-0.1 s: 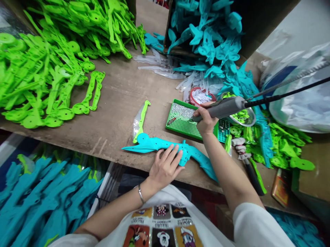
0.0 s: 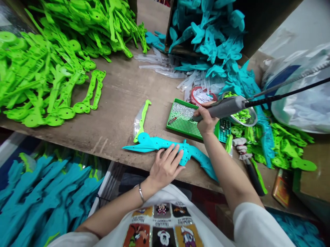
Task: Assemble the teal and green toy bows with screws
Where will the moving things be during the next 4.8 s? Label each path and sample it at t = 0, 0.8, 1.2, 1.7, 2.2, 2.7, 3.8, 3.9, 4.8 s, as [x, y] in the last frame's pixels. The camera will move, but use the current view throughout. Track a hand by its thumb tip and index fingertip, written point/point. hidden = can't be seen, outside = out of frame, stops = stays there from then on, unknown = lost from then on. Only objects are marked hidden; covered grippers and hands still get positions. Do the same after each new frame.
teal and green toy bow: [184, 152] [178, 147] [179, 146] [180, 159] [188, 158] stops
gray electric screwdriver: [222, 108] [153, 129] [137, 122] [196, 120] [277, 148] [279, 137] [272, 132] [273, 131] [272, 127]
green screw tray: [189, 119] [189, 119] [189, 119] [189, 119] [189, 119] [197, 122] [189, 121] [189, 121] [157, 110]
small red-handled screwdriver: [175, 119] hidden hidden hidden [180, 118] [176, 117] [185, 108] [185, 108] hidden
left hand: [184, 165]/[183, 151] [183, 167]/[181, 157] [183, 166]/[181, 158] [178, 166]/[178, 158] [174, 126]/[178, 121] [173, 119]/[171, 120] [185, 102]/[187, 101] [185, 102]/[185, 103] [140, 102]/[142, 98]
right hand: [200, 106]/[203, 106] [146, 127]/[149, 120] [128, 134]/[135, 132] [159, 129]/[161, 113] [219, 143]/[218, 131] [231, 137]/[243, 127] [224, 133]/[233, 125] [225, 134]/[233, 125] [225, 130]/[235, 122]

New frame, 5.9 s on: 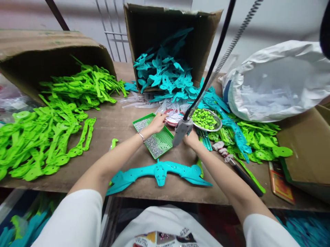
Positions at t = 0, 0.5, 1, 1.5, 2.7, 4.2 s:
gray electric screwdriver: [182, 132] [182, 132] [182, 132] [182, 132] [134, 134] [118, 130]
green screw tray: [155, 139] [155, 139] [155, 139] [157, 136] [155, 128] [169, 135]
red basket of white parts: [174, 119] [175, 115] [142, 102] [120, 115] [108, 120] [108, 120]
small red-handled screwdriver: hidden [168, 124] [131, 120] [109, 141] [125, 172] [107, 172]
left hand: [165, 121]/[169, 118] [166, 119]/[167, 122] [131, 111]/[135, 114] [110, 127]/[116, 128] [144, 159]/[151, 158] [125, 152]/[130, 145]

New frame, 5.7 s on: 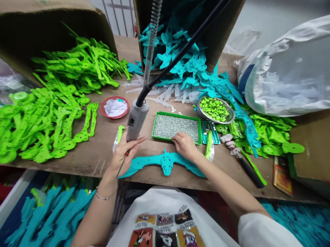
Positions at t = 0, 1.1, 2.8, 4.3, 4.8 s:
gray electric screwdriver: [136, 121] [144, 121] [153, 120] stops
small red-handled screwdriver: [123, 162] [133, 156] [139, 150] stops
bunch of clear plastic blades: [176, 94] [176, 94] [159, 88] hidden [142, 91]
left hand: [139, 144]/[145, 138] [147, 141]/[153, 134] [153, 137]/[160, 132] stops
right hand: [173, 139]/[171, 141] [176, 141]/[174, 142] [138, 100]/[140, 98] unknown

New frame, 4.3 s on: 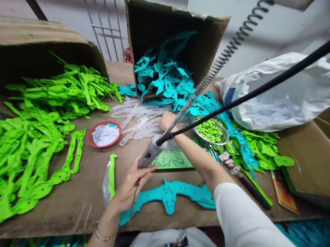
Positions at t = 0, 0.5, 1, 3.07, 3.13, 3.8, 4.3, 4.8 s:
gray electric screwdriver: [152, 152] [152, 151] [146, 146] [145, 143] [145, 142] [148, 145] [151, 146] [146, 146]
small red-handled screwdriver: [135, 193] [136, 193] [133, 190] [133, 187] [132, 187] [134, 188] [135, 188] [133, 188]
left hand: [151, 173]/[159, 164] [152, 172]/[160, 165] [148, 168]/[154, 158] [148, 166]/[153, 155] [147, 165]/[153, 155] [148, 167]/[155, 156] [150, 168]/[157, 157] [148, 167]/[154, 157]

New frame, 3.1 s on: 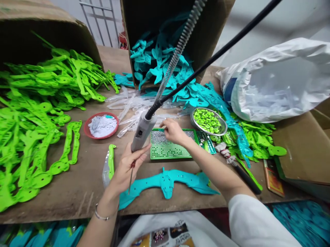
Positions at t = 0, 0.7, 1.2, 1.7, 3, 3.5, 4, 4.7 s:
gray electric screwdriver: [143, 132] [147, 135] [149, 136] [145, 136] [149, 137] [154, 136] [156, 139] [143, 145]
red basket of white parts: [102, 126] [102, 126] [102, 126] [102, 126] [102, 126] [102, 126] [102, 126] [82, 130]
small red-handled screwdriver: [131, 175] [134, 176] [135, 176] [132, 176] [135, 179] [137, 179] [140, 182] [125, 202]
left hand: [145, 154]/[151, 145] [147, 156]/[153, 146] [149, 158]/[155, 147] [147, 157]/[152, 146] [149, 159]/[155, 149] [150, 160]/[158, 150] [152, 162]/[160, 152] [139, 172]/[147, 158]

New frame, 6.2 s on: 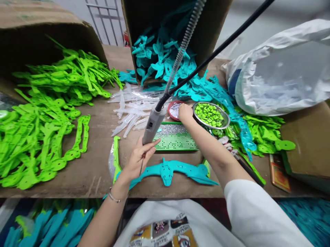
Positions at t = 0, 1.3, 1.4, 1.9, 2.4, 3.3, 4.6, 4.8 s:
gray electric screwdriver: [153, 125] [173, 113] [172, 115] [185, 123] [196, 125] [197, 122] stops
small red-handled screwdriver: [142, 163] [164, 137] [162, 139] hidden hidden [194, 135] hidden hidden
left hand: [155, 147]/[161, 139] [173, 135]/[177, 130] [172, 136]/[176, 130] [164, 125]/[167, 123] [174, 124]/[175, 122] [140, 151]/[143, 141] [207, 185]/[207, 187] [207, 191]/[207, 191]
right hand: [175, 108]/[178, 108] [182, 101]/[180, 104] [179, 106]/[176, 107] [184, 138]/[178, 123] [193, 137]/[192, 125] [201, 142]/[197, 140] [219, 181]/[206, 172] [220, 176]/[206, 168]

